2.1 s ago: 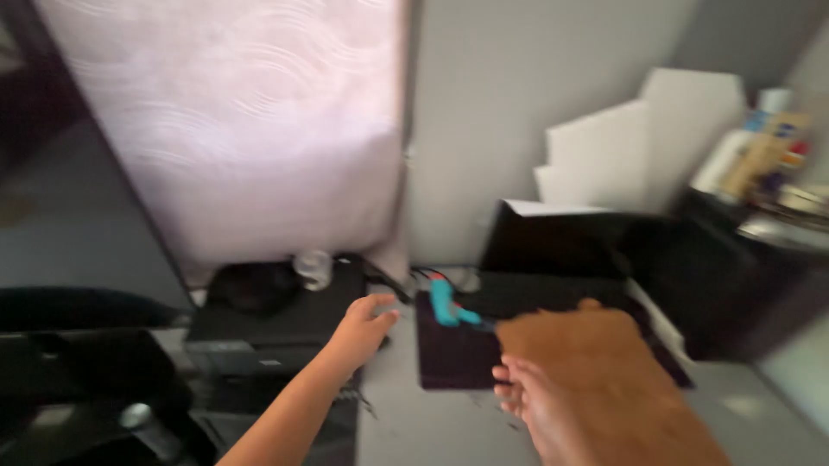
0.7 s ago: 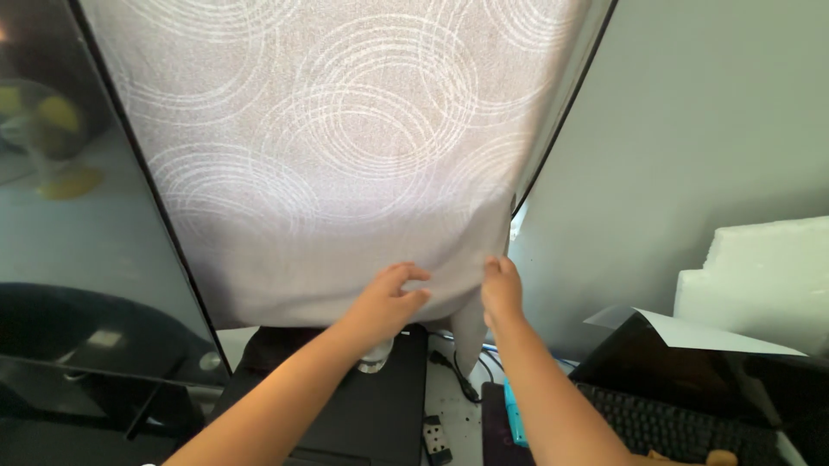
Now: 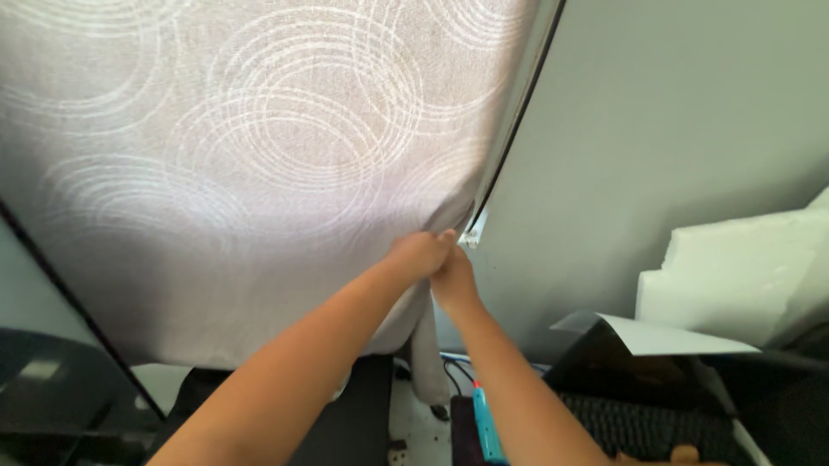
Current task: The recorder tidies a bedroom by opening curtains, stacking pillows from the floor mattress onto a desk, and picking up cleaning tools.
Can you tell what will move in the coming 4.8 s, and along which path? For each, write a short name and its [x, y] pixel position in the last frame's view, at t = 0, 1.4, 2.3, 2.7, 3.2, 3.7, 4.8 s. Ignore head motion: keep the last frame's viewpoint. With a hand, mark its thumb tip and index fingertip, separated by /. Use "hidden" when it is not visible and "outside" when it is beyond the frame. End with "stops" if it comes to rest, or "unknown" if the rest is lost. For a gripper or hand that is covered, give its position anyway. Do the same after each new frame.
grey curtain with circle pattern: [278, 155] [295, 123] [283, 80] outside outside hidden hidden
left hand: [451, 233]/[436, 250] [386, 226]/[373, 198] [399, 207]/[396, 197] [314, 81]/[290, 27] outside unknown
right hand: [430, 258]/[427, 247] [424, 207]/[431, 203] [391, 269]/[390, 244] [290, 182]/[308, 161] [139, 87]/[173, 99] [8, 2]/outside outside

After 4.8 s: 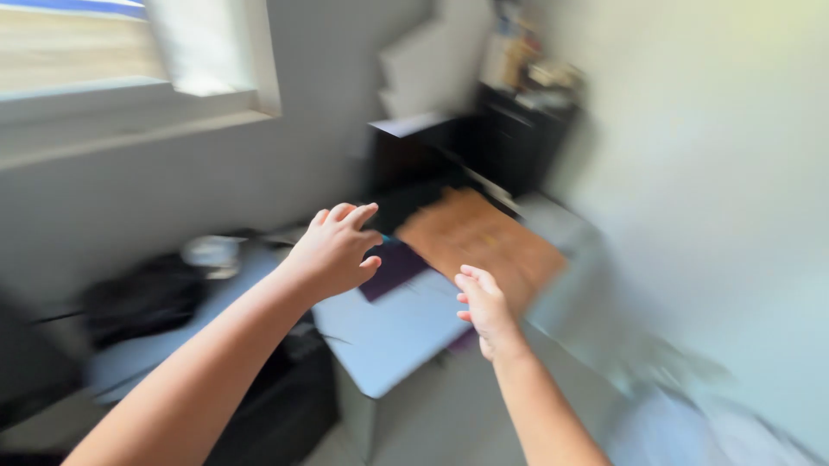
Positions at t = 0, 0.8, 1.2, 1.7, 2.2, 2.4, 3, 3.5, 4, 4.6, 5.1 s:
left hand: [374, 263]/[373, 245] [586, 312]/[591, 300] [678, 361]/[682, 361] outside outside outside outside outside outside outside outside
right hand: [458, 280]/[459, 272] [706, 450]/[696, 449] outside outside outside outside outside outside outside outside outside

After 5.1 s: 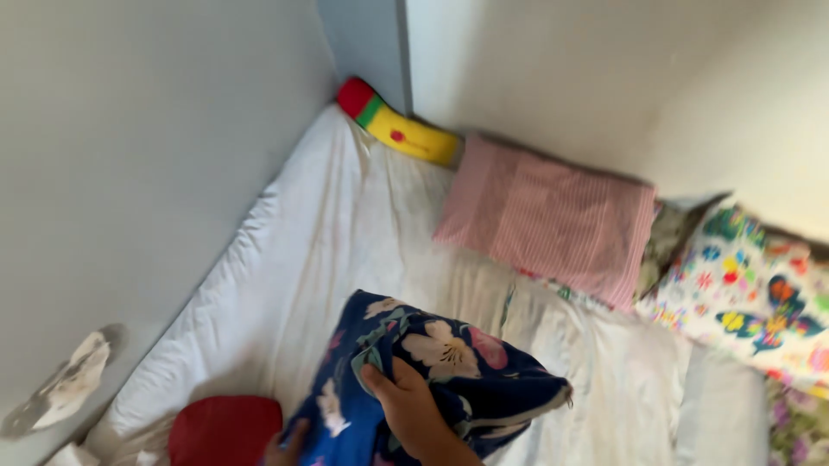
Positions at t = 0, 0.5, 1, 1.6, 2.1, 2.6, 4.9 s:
dark blue floral pillow: [414, 382] [312, 364] outside outside outside outside hidden
left hand: [308, 422]/[300, 424] [299, 334]/[273, 264] [41, 442]/[99, 447] outside outside outside unknown
right hand: [370, 370]/[363, 372] outside outside/[366, 459] [271, 465]/[343, 378] [91, 443]/[83, 422] unknown

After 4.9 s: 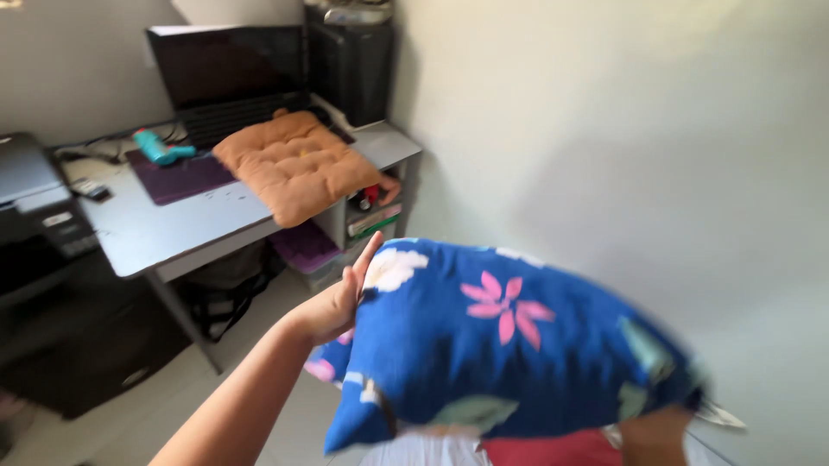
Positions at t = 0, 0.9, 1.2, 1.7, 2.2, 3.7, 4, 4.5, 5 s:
dark blue floral pillow: [499, 349] [417, 165] [310, 108] [279, 157] [280, 170] [267, 139] stops
white sheet of paper: [188, 30] [188, 30] [188, 30] [188, 30] [188, 30] [188, 30] [172, 24] [175, 0] [232, 30]
left hand: [351, 267]/[380, 239] [334, 136]/[325, 156] [233, 4]/[224, 30] [253, 137]/[245, 131] [217, 189]/[206, 190] [189, 84]/[177, 69] [155, 48]/[143, 32] outside [214, 57]/[214, 60]
right hand: [665, 464]/[624, 428] [509, 162]/[502, 159] [411, 127]/[404, 127] [395, 180]/[396, 183] [379, 140]/[390, 151] [307, 166]/[304, 148] [305, 168]/[302, 150] [302, 166]/[301, 151] [302, 162]/[300, 147]

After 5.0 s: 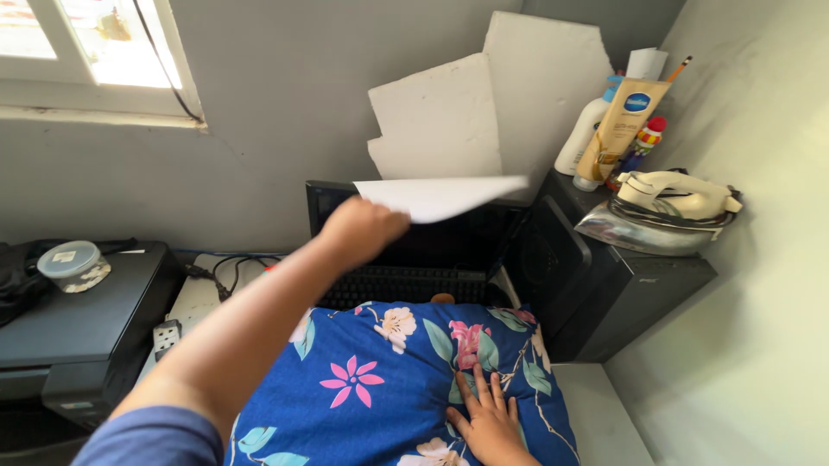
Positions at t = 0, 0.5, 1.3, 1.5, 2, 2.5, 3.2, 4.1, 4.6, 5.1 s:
white sheet of paper: [438, 195] [464, 189] [432, 193] [432, 193] hidden hidden hidden hidden hidden hidden
left hand: [392, 227]/[393, 227] [401, 184]/[410, 177] [469, 418]/[468, 368] [482, 456]/[480, 398] outside unknown
right hand: [446, 412]/[458, 373] [449, 412]/[460, 372] outside outside outside unknown

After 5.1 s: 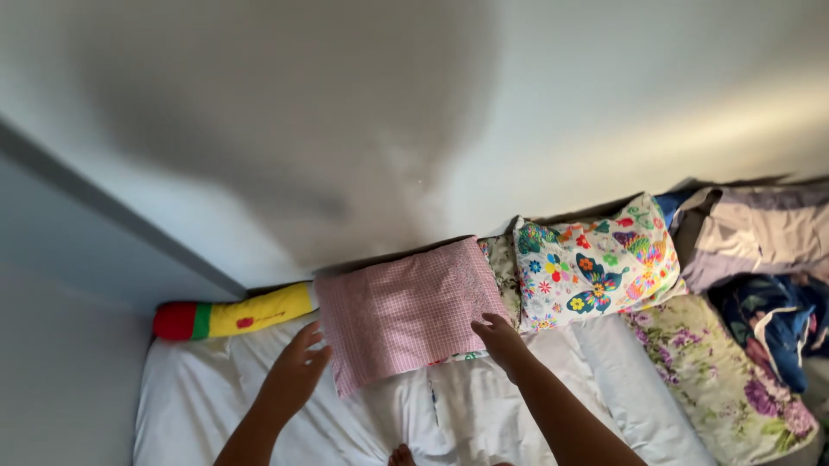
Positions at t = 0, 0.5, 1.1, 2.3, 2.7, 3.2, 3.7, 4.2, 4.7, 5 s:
pink checked pillow paired with a colorful floral pillow: [411, 312] [411, 312] [394, 314] [528, 312] outside hidden hidden hidden hidden hidden
left hand: [330, 350]/[318, 324] [400, 284]/[394, 263] [402, 311]/[395, 303] [420, 372]/[418, 342] [513, 449]/[518, 419] outside unknown
right hand: [473, 321]/[483, 314] [492, 309]/[503, 315] [468, 316]/[487, 313] [580, 293]/[558, 287] outside unknown

